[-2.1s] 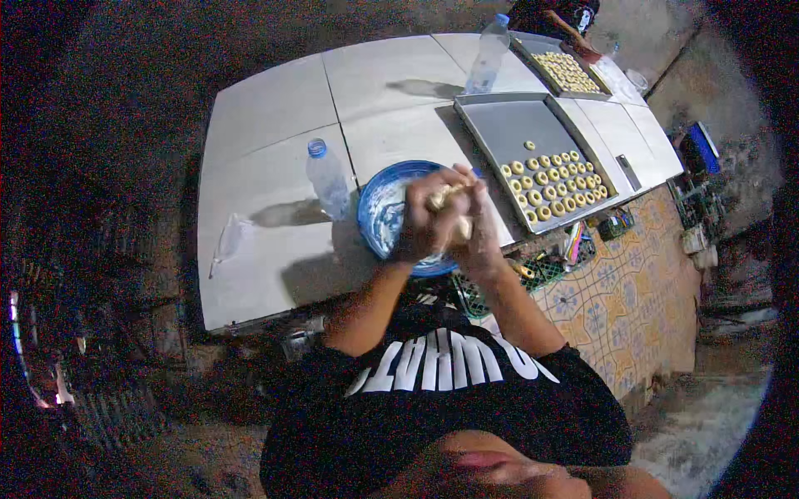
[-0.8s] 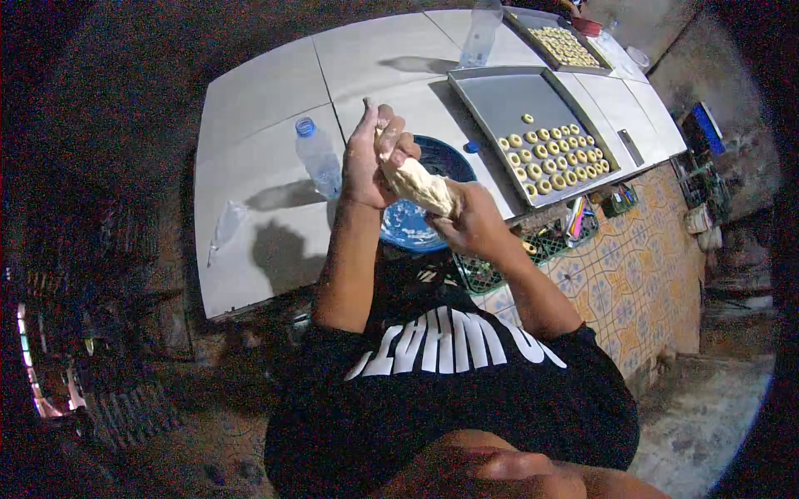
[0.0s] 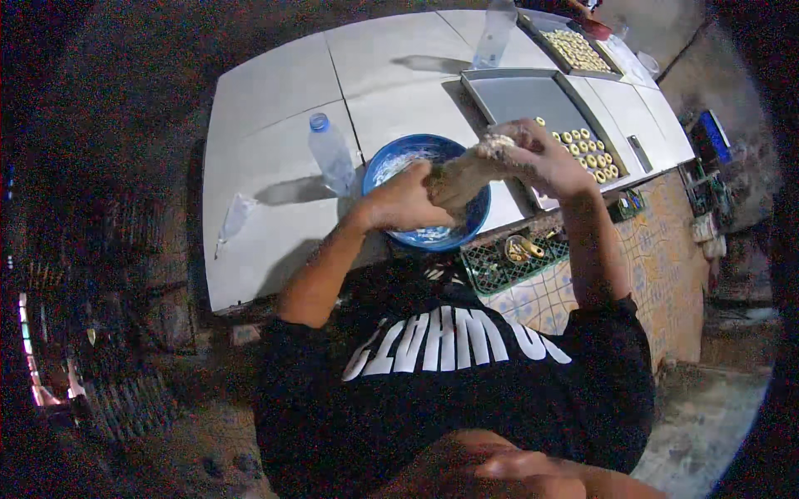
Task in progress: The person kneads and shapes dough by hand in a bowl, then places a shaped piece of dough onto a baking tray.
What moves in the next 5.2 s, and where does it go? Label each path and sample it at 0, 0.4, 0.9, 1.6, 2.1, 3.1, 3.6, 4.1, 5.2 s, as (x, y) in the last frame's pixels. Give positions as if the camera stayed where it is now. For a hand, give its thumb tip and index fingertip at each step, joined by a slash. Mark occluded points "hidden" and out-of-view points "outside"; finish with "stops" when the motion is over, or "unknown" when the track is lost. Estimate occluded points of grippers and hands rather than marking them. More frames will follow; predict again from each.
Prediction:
lump of pale dough: (464, 175) (363, 144) (450, 165) (435, 182) (441, 211) (437, 195) (422, 197) (429, 208) (430, 184)
left hand: (451, 222)/(445, 178) (383, 166)/(384, 157) (450, 188)/(450, 149) (442, 181)/(441, 162) (451, 215)/(444, 181) (470, 206)/(457, 167) (435, 177)/(431, 179) (403, 180)/(390, 174) (415, 169)/(391, 134)
right hand: (491, 153)/(482, 137) (537, 127)/(535, 108) (464, 140)/(444, 133) (453, 176)/(435, 183) (461, 177)/(421, 182) (451, 155)/(420, 155) (491, 146)/(419, 133) (469, 151)/(415, 131) (447, 160)/(431, 140)

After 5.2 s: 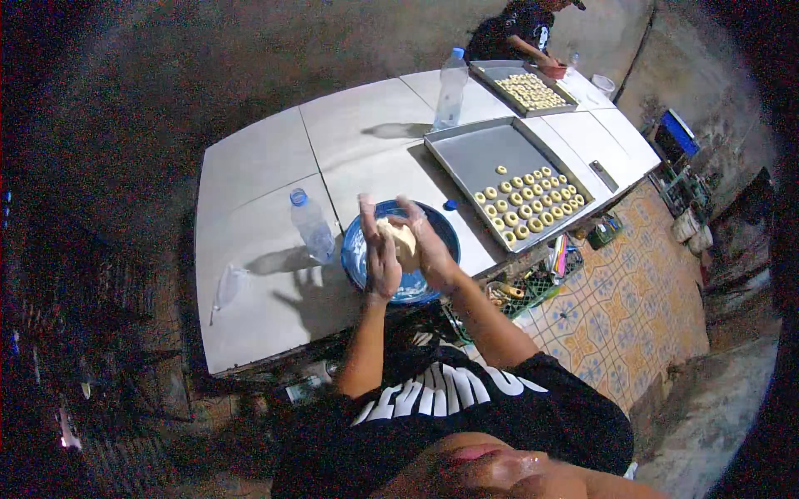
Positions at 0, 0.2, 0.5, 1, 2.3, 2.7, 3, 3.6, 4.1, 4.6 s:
lump of pale dough: (399, 243) (394, 252) (402, 238) (406, 249) (447, 237) (455, 241) (471, 213) (383, 239) (427, 262) (443, 269)
left hand: (383, 231)/(361, 201) (367, 227)/(354, 198) (410, 233)/(400, 212) (385, 225)/(412, 225) (456, 265)/(445, 223) (450, 265)/(443, 219) (430, 245)/(421, 209) (396, 227)/(379, 224) (438, 287)/(423, 242) (446, 278)/(440, 247)
right hand: (412, 220)/(399, 203) (408, 234)/(389, 232) (430, 233)/(410, 228) (453, 220)/(419, 197) (476, 225)/(443, 227) (465, 220)/(455, 217) (494, 205)/(484, 191) (456, 254)/(417, 252) (466, 232)/(428, 228) (480, 234)/(426, 224)

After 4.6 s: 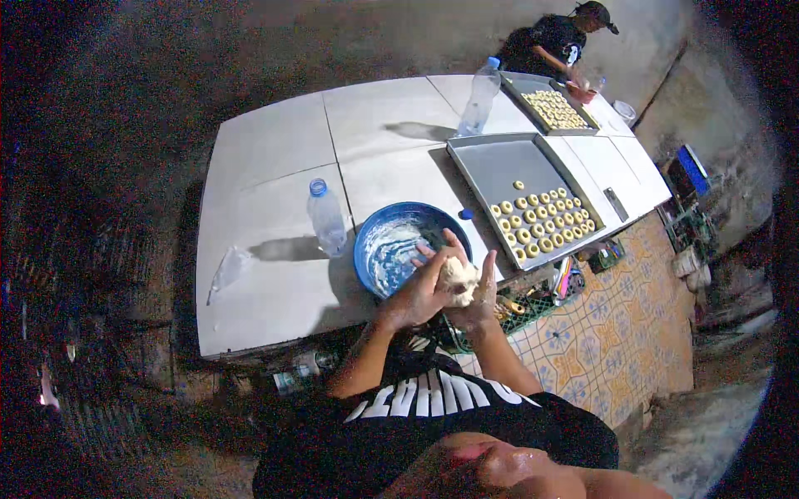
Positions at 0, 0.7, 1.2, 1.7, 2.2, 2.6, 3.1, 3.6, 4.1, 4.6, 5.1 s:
lump of pale dough: (458, 279) (464, 265) (463, 240) (417, 252) (395, 248) (425, 270) (422, 277) (419, 273) (421, 291) (404, 264) (447, 267)
left hand: (459, 288)/(458, 257) (464, 273)/(454, 219) (468, 269)/(445, 217) (431, 249)/(418, 234) (387, 244)/(378, 223) (411, 261)/(420, 245) (408, 257)/(421, 261) (388, 248)/(404, 239) (426, 281)/(427, 261) (411, 265)/(397, 244) (451, 289)/(451, 244)
right hand: (499, 250)/(447, 232) (484, 244)/(458, 239) (486, 235)/(468, 228) (456, 265)/(441, 244) (506, 248)/(496, 246) (456, 288)/(437, 230) (452, 288)/(424, 234) (493, 280)/(432, 231) (462, 317)/(405, 266) (496, 238)/(453, 223) (469, 235)/(437, 242)

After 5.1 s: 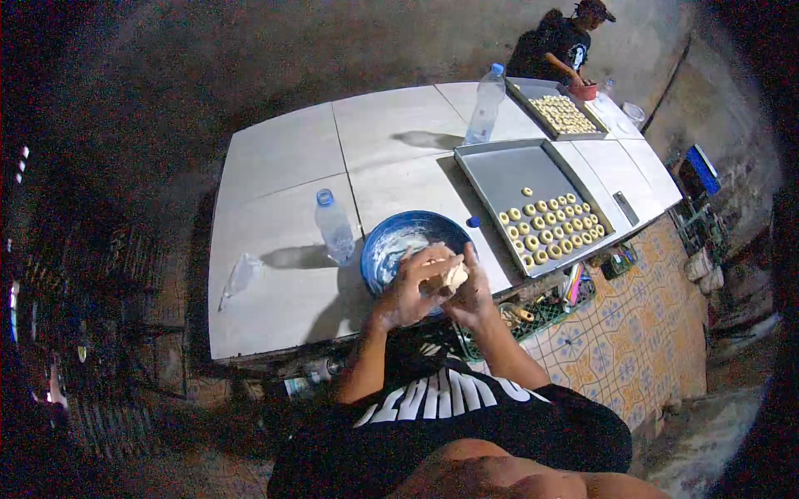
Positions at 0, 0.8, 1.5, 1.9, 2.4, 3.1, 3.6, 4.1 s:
lump of pale dough: (452, 276) (472, 262) (377, 272) (426, 264) (454, 279) (394, 258) (437, 287) (412, 260)
left hand: (455, 298)/(456, 252) (491, 281)/(480, 243) (383, 248)/(371, 256) (444, 268)/(428, 249) (453, 315)/(452, 256) (420, 260)/(401, 252) (452, 307)/(420, 253) (414, 286)/(380, 237)
right hand: (475, 243)/(442, 250) (509, 233)/(468, 234) (442, 260)/(418, 259) (455, 247)/(432, 244) (466, 255)/(444, 254) (479, 267)/(432, 253) (459, 257)/(428, 260) (408, 270)/(405, 254)

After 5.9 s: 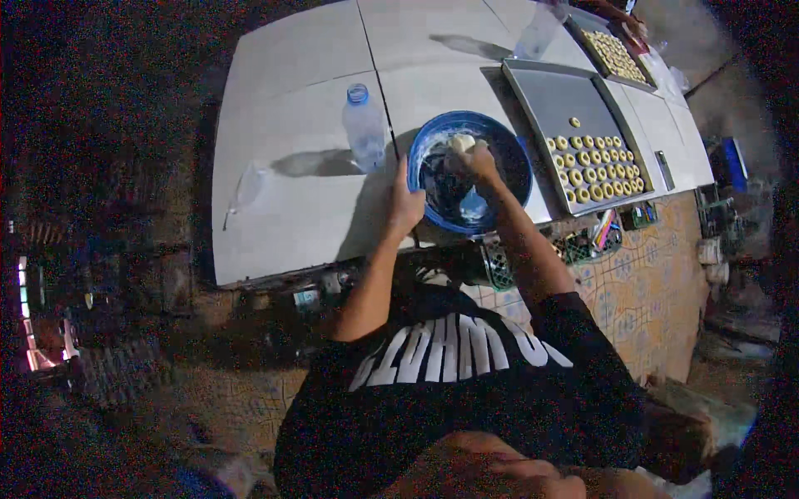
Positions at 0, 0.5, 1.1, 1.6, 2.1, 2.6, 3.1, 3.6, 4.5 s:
lump of pale dough: (462, 148) (444, 187) (460, 193) stops
left hand: (418, 186)/(401, 150) (416, 182)/(395, 140) (431, 170)/(418, 136) (425, 171)/(418, 132) (416, 175)/(402, 138) (420, 171)/(406, 134) (429, 153)/(418, 130) (423, 158)/(422, 134) (429, 166)/(420, 133)
right hand: (452, 143)/(471, 149) (463, 190)/(450, 172) (491, 148)/(502, 145) (481, 140)/(488, 142) (454, 139)/(458, 139) (442, 154)/(450, 151) (445, 150)/(448, 148) (464, 138)/(475, 138) (459, 149)/(467, 143)

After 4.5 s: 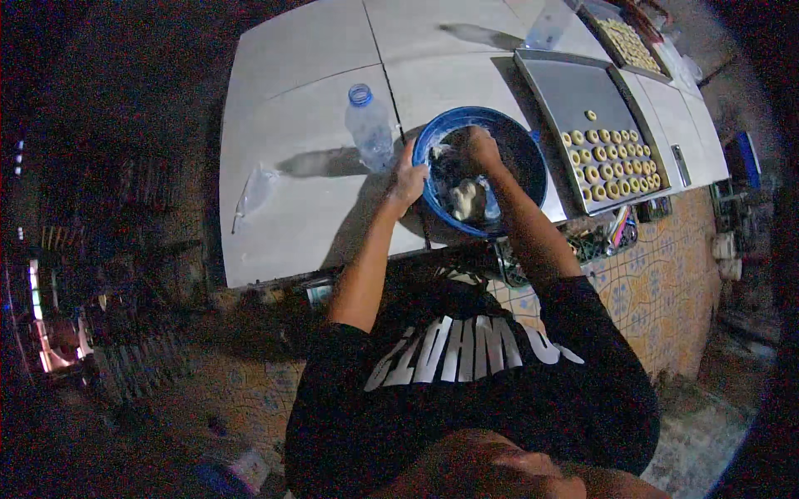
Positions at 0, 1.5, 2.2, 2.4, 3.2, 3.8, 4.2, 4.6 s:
blue mixing bowl: (479, 172) (464, 160) stops
left hand: (425, 167)/(413, 133) (410, 176)/(385, 151) (460, 175)/(459, 165) (449, 167)/(451, 160) (458, 179)/(453, 164) (478, 175)/(466, 166) (477, 171)/(478, 165) (457, 179)/(462, 154)
right hand: (456, 145)/(464, 138) (450, 179)/(447, 165) (458, 171)/(452, 153) (465, 160)/(461, 142) (495, 163)/(498, 149) (499, 172)/(499, 161) (498, 176)/(501, 165) (468, 162)/(478, 157)

